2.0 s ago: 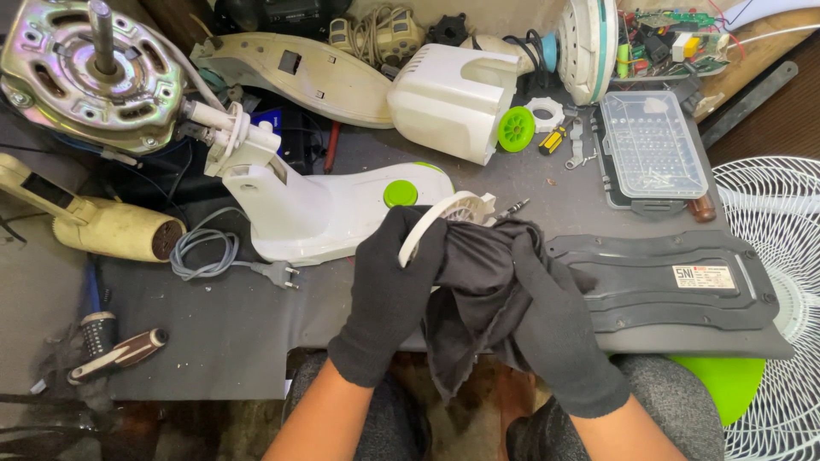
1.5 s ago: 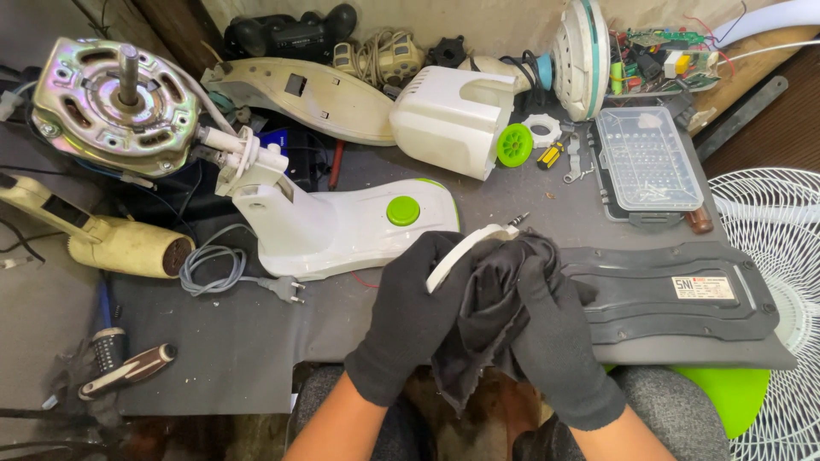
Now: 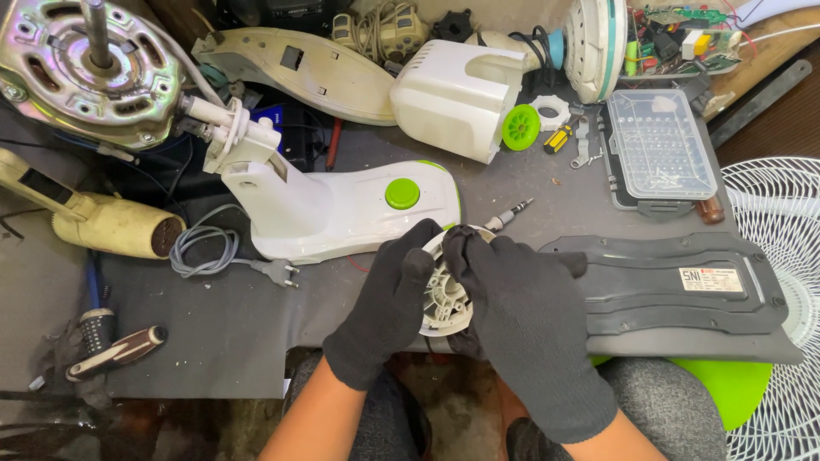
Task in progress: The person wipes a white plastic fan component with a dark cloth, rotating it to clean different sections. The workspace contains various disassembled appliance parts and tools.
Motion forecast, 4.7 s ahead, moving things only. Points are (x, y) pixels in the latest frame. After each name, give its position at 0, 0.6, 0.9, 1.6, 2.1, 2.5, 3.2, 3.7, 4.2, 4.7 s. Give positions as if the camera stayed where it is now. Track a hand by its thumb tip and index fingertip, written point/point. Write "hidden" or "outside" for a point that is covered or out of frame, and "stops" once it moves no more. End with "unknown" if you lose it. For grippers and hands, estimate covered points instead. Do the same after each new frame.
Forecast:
round white plastic fan motor cover: (448, 284) (465, 263) (458, 244) (477, 225) (475, 223) (461, 229) (467, 217) (468, 221) (463, 244) (468, 258)
dark cloth: (471, 262) (511, 297) (489, 307) (504, 308) (493, 308) (505, 299) (494, 317) (491, 314) (510, 298) (512, 299)
left hand: (422, 254)/(439, 221) (414, 259)/(467, 249) (415, 276)/(463, 244) (454, 256)/(463, 246) (475, 266)/(465, 244) (449, 263)/(450, 209) (442, 245)/(451, 241) (451, 258)/(451, 246) (447, 265)/(446, 222) (461, 262)/(459, 225)
right hand: (477, 273)/(483, 274) (512, 246)/(498, 248) (489, 269)/(473, 261) (498, 282)/(478, 279) (485, 275)/(466, 271) (526, 252)/(512, 231) (495, 284)/(478, 252) (482, 288)/(463, 272) (532, 253)/(523, 227) (528, 272)/(531, 292)

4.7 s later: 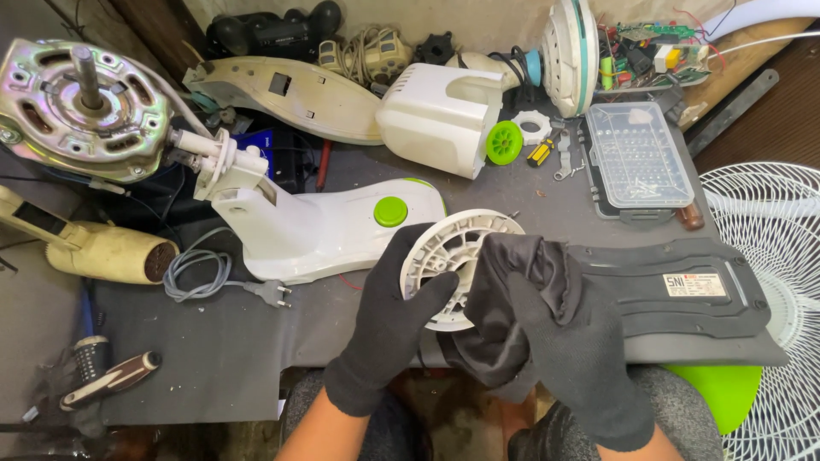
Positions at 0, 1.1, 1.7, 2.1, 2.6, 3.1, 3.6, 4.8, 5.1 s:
round white plastic fan motor cover: (459, 269) (455, 248) (455, 242) (456, 238) (452, 238) (448, 246) (444, 257) (460, 267) (451, 279)
dark cloth: (505, 307) (496, 327) (489, 332) (487, 326) (485, 324) (481, 329) (492, 317) (495, 297) (479, 304)
left hand: (453, 273)/(450, 237) (450, 270)/(456, 235) (455, 275)/(452, 230) (443, 261)/(440, 224) (444, 262)/(445, 231) (455, 274)/(447, 237) (436, 270)/(428, 235) (453, 281)/(464, 253) (447, 288)/(462, 246)
right hand: (519, 280)/(523, 300) (502, 308)/(491, 277) (481, 303)/(473, 265) (488, 294)/(467, 271) (467, 305)/(459, 260) (478, 315)/(474, 287) (505, 284)/(500, 255) (484, 284)/(486, 273) (475, 285)/(484, 275)

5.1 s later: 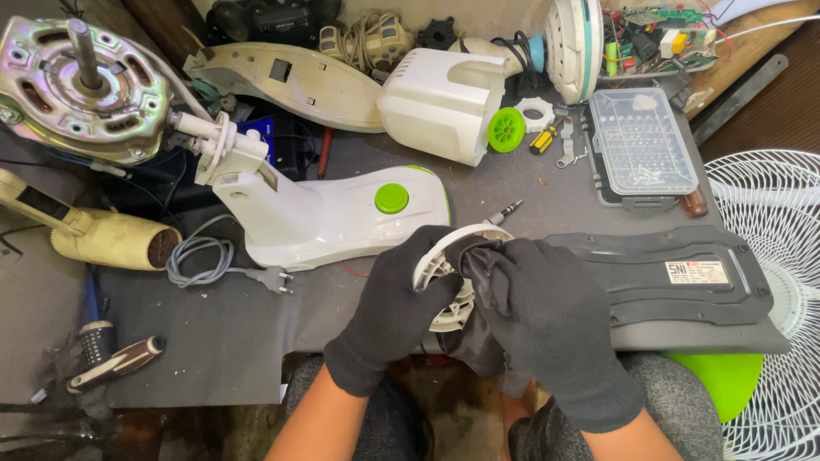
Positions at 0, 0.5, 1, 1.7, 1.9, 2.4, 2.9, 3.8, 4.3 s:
round white plastic fan motor cover: (456, 271) (447, 276) (462, 265) (461, 250) (470, 229) (428, 211) (396, 224) (449, 252) (446, 252)
dark cloth: (484, 297) (472, 284) (510, 292) (490, 319) (482, 311) (497, 279) (538, 222) (528, 244) (494, 261)
left hand: (452, 281)/(467, 238) (446, 271)/(463, 238) (457, 261)/(460, 231) (439, 250)/(435, 197) (452, 250)/(447, 200) (418, 219)/(397, 186) (381, 247)/(386, 227) (443, 248)/(444, 231) (445, 260)/(446, 256)
right hand: (481, 278)/(490, 268) (475, 260)/(485, 277) (489, 269)/(493, 252) (489, 245)/(488, 240) (504, 229)/(499, 210) (538, 217)/(532, 192) (585, 179)/(549, 177) (531, 213)/(530, 215) (467, 260)/(501, 263)

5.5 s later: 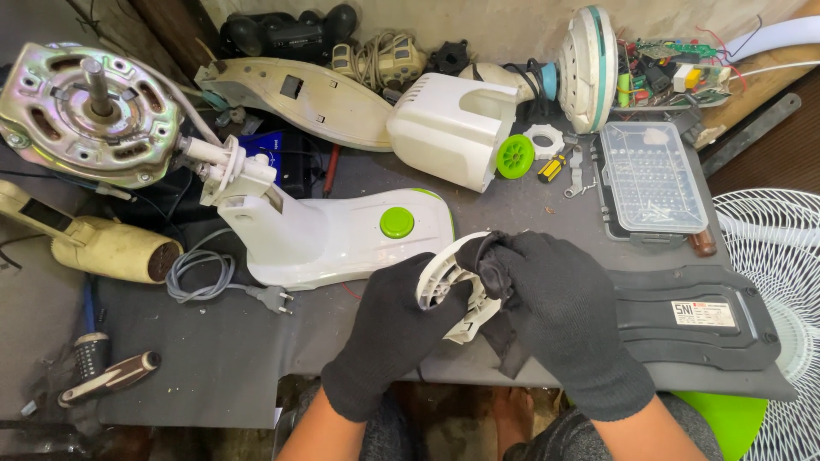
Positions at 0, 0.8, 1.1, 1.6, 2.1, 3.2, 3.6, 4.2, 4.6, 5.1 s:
round white plastic fan motor cover: (459, 282) (465, 278) (457, 270) (462, 271) (456, 270) (456, 264) (457, 267) (450, 267) stops
dark cloth: (495, 284) (503, 289) (489, 280) (508, 290) (483, 273) (496, 280) (501, 280) (500, 270) (519, 289) (523, 287)
left hand: (459, 292)/(462, 285) (463, 295)/(459, 294) (456, 279)/(457, 276) (462, 276)/(459, 284) (466, 272)/(460, 266) (459, 274)/(448, 273) (464, 276)/(450, 272) (467, 277)/(454, 261) (451, 277)/(451, 266) (447, 270)/(447, 260)
right hand: (503, 282)/(500, 272) (514, 283)/(505, 269) (488, 312)/(496, 258) (503, 284)/(511, 280) (500, 290)/(498, 271) (473, 288)/(487, 278) (480, 275)/(492, 274) (474, 267)/(483, 288) (494, 282)/(497, 294) (487, 295)/(512, 300)

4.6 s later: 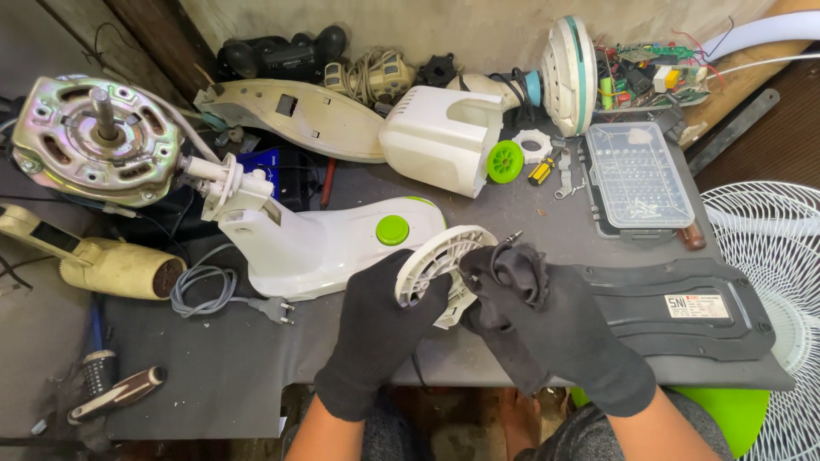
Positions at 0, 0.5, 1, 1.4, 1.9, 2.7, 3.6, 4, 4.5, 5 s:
dark cloth: (510, 292) (513, 290) (512, 296) (513, 295) (512, 293) (490, 282) (516, 283) (482, 281) (512, 295) (527, 304)
left hand: (442, 282)/(442, 271) (438, 275)/(437, 266) (443, 271)/(434, 267) (445, 272)/(436, 267) (443, 271)/(439, 268) (460, 285)/(451, 275) (446, 273)/(440, 273) (442, 282)/(447, 276) (454, 278)/(450, 276) (445, 278)/(446, 261)
right hand: (486, 286)/(489, 298) (478, 299)/(504, 303) (499, 279)/(498, 279) (500, 278)/(503, 277) (494, 267)/(504, 265) (485, 269)/(503, 269) (481, 262)/(505, 266) (472, 275)/(498, 283) (508, 270)/(497, 257) (547, 250)/(530, 252)

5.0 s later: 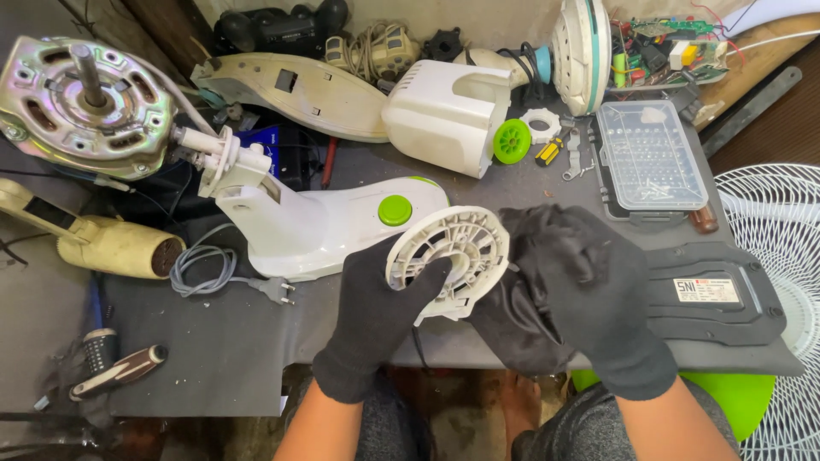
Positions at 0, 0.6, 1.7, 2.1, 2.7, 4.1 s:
dark cloth: (528, 288) (499, 277) (497, 279) (485, 278) (502, 268) (475, 257)
left hand: (443, 261)/(444, 244) (444, 266)/(443, 259) (453, 268)/(442, 257) (442, 276)/(438, 275) (444, 261)/(446, 252) (430, 279)/(434, 264)
right hand: (550, 233)/(532, 234) (484, 256)/(492, 235) (470, 271)/(475, 223) (464, 296)/(468, 236) (478, 277)/(478, 227) (460, 293)/(470, 251)

